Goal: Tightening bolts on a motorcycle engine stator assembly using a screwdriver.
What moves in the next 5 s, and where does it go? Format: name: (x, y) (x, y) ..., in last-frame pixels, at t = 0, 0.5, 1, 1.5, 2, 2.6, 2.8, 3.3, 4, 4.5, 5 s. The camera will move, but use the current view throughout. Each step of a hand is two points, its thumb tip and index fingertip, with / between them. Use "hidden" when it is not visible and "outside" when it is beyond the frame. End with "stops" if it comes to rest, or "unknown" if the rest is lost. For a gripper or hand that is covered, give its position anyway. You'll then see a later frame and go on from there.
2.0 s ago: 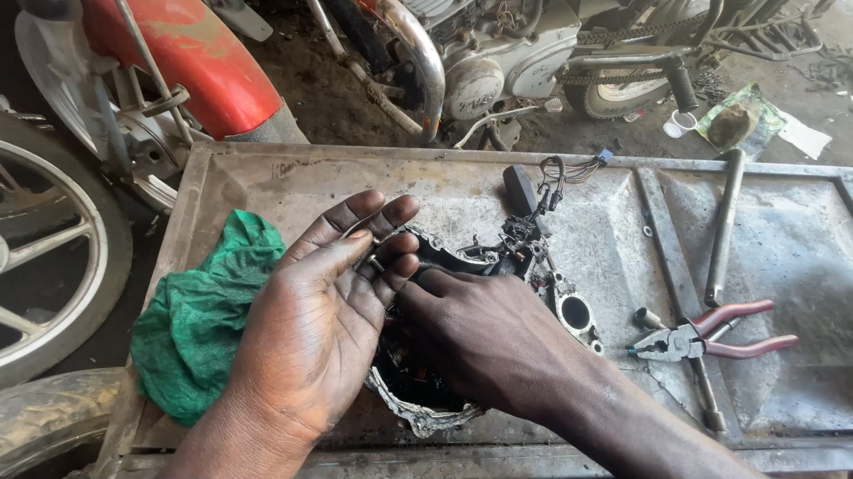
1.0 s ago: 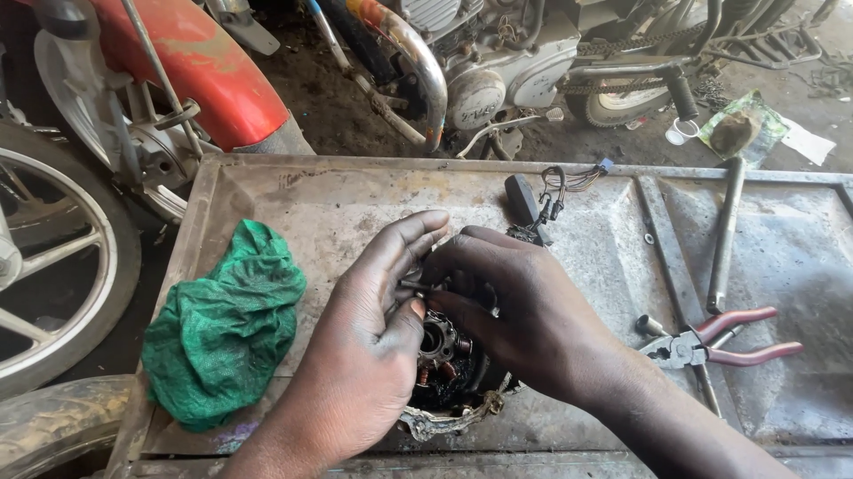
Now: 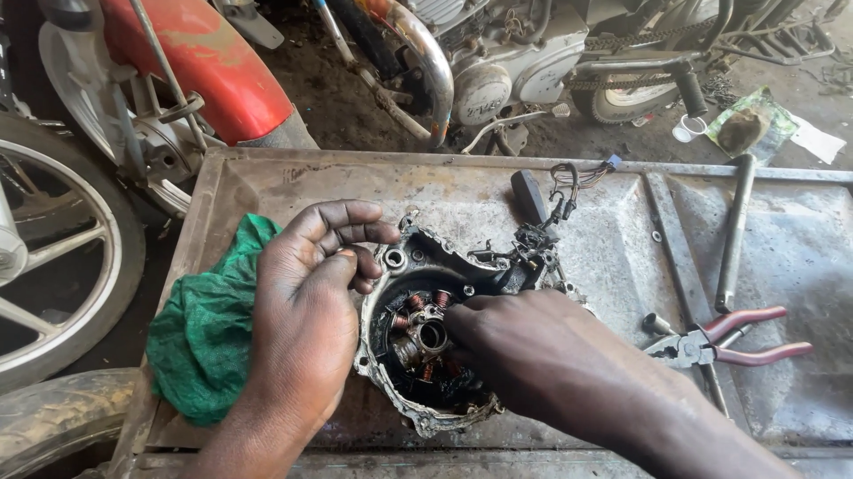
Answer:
right hand: (449, 359)/(484, 354) (442, 373)/(486, 354) (449, 357)/(457, 353) (471, 353)/(471, 348) (468, 354)/(468, 350) (475, 365)/(452, 332) (477, 364)/(454, 342) (464, 353)/(463, 347) (455, 358)/(452, 324) (468, 373)/(449, 321) (431, 374)/(426, 266)

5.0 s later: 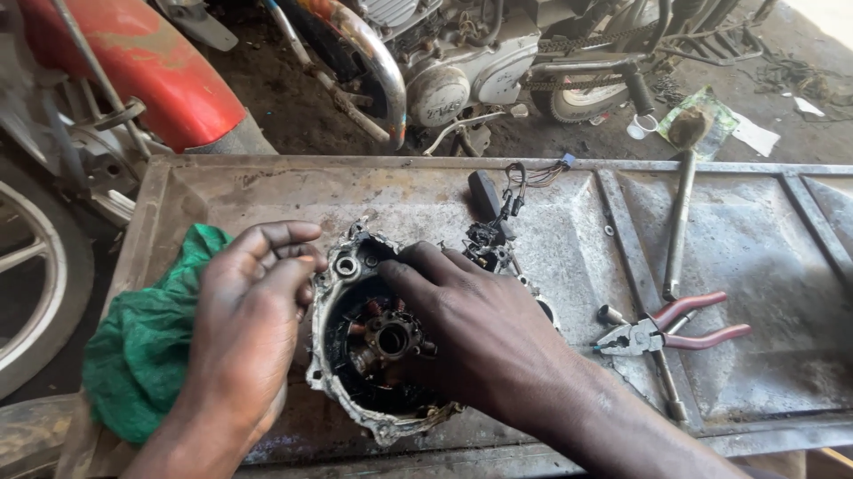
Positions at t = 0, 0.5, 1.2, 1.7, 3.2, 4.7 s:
left hand: (312, 263)/(325, 237) (354, 269)/(364, 266) (352, 269)/(362, 294) stops
right hand: (389, 379)/(380, 270) (401, 398)/(377, 316) (404, 396)/(371, 312) (408, 395)/(375, 311) (382, 346)/(390, 328) (399, 342)/(382, 319)

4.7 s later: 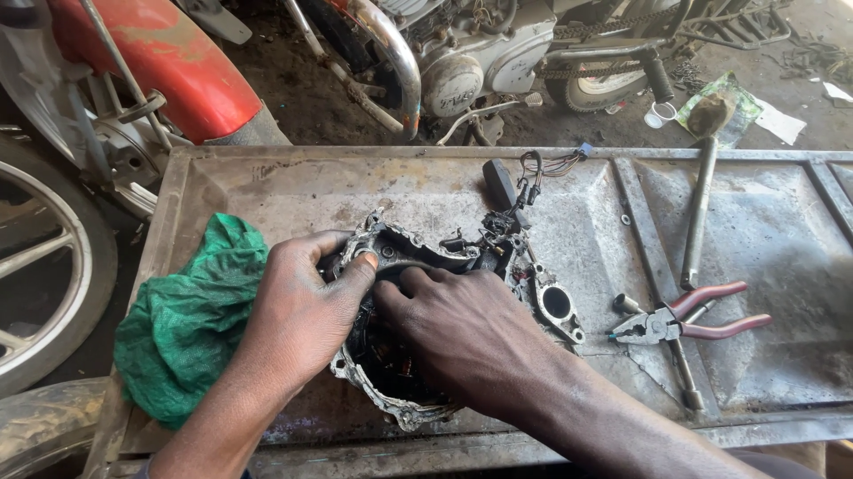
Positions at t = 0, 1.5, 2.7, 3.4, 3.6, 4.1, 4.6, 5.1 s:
right hand: (413, 326)/(397, 303) (401, 323)/(416, 315) (401, 317)/(411, 312) (404, 326)/(407, 308) (390, 321)/(403, 301) (409, 319)/(412, 316) (404, 331)/(394, 301) (409, 336)/(417, 323)

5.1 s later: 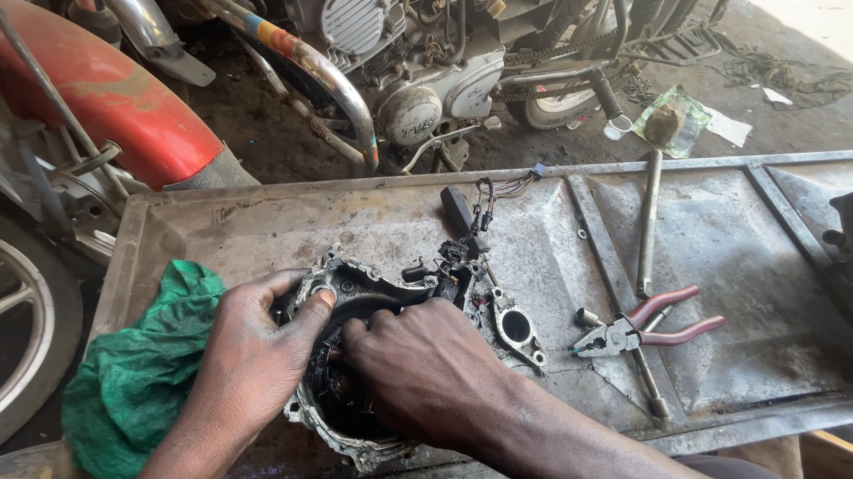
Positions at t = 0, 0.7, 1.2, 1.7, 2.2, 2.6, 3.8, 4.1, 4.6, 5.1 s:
black-handled screwdriver: (468, 234) (468, 234) (468, 234) (468, 234) (468, 234) (468, 234) (470, 229) (496, 223) (511, 235) (494, 229)
left hand: (326, 294)/(337, 307) (325, 293)/(340, 304) (331, 292)/(346, 302) (331, 293)/(347, 300) (332, 291)/(346, 303) (331, 291)/(341, 309) (325, 297)/(333, 310) (326, 297)/(334, 314) (323, 298)/(323, 321) (321, 297)/(314, 328)
right hand: (372, 371)/(380, 357) (365, 345)/(396, 365) (422, 371)/(398, 361) (404, 373)/(398, 356) (403, 370)/(416, 373) (415, 379)/(397, 357) (440, 223)/(479, 254) (478, 230)/(490, 228) (485, 214)/(498, 245) (473, 200)/(470, 215)

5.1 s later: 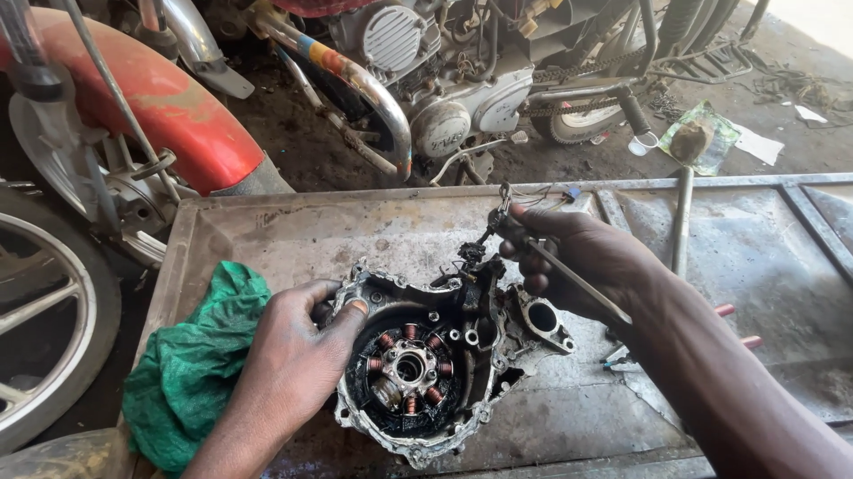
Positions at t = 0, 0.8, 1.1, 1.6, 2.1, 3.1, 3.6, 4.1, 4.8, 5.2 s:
black-handled screwdriver: (528, 241) (512, 243) (517, 231) (520, 229) (497, 250) (420, 284) (427, 288) (416, 286) (429, 287) (415, 281)
left hand: (361, 301)/(354, 330) (360, 283)/(348, 285) (322, 261)/(335, 266) (321, 304)/(364, 297) (433, 333)/(432, 292) (402, 333)/(407, 309) (411, 342)/(409, 323) stops
right hand: (508, 212)/(504, 226) (534, 207)/(534, 224) (539, 188)/(551, 187) (526, 204)/(560, 191) (480, 247)/(541, 196) (448, 234)/(454, 147) (418, 245)/(432, 165) (439, 227)/(438, 152) (434, 226)/(432, 158) (460, 223)/(451, 160)

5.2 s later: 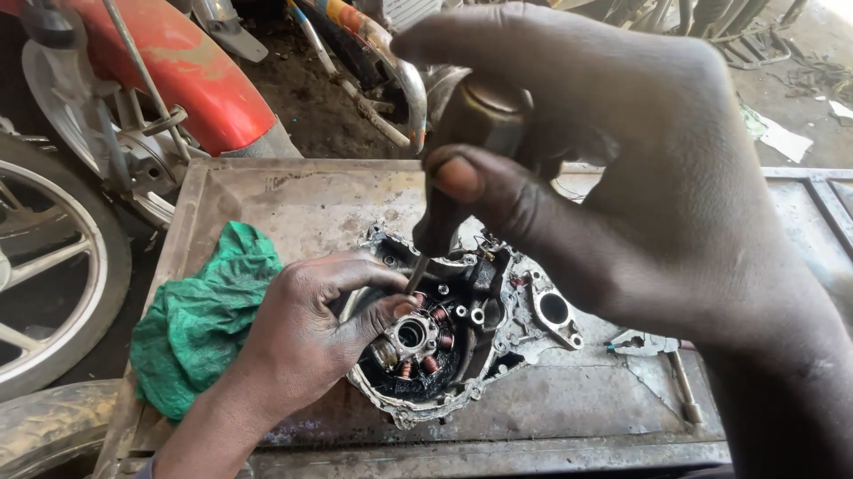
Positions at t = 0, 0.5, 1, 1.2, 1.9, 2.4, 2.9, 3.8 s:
right hand: (486, 174)/(476, 114) (473, 172)/(464, 109) (451, 183)/(445, 118) (448, 177)/(441, 118) (429, 177)/(423, 111) (410, 183)/(404, 108) (434, 189)/(468, 120) (540, 131)/(548, 110)

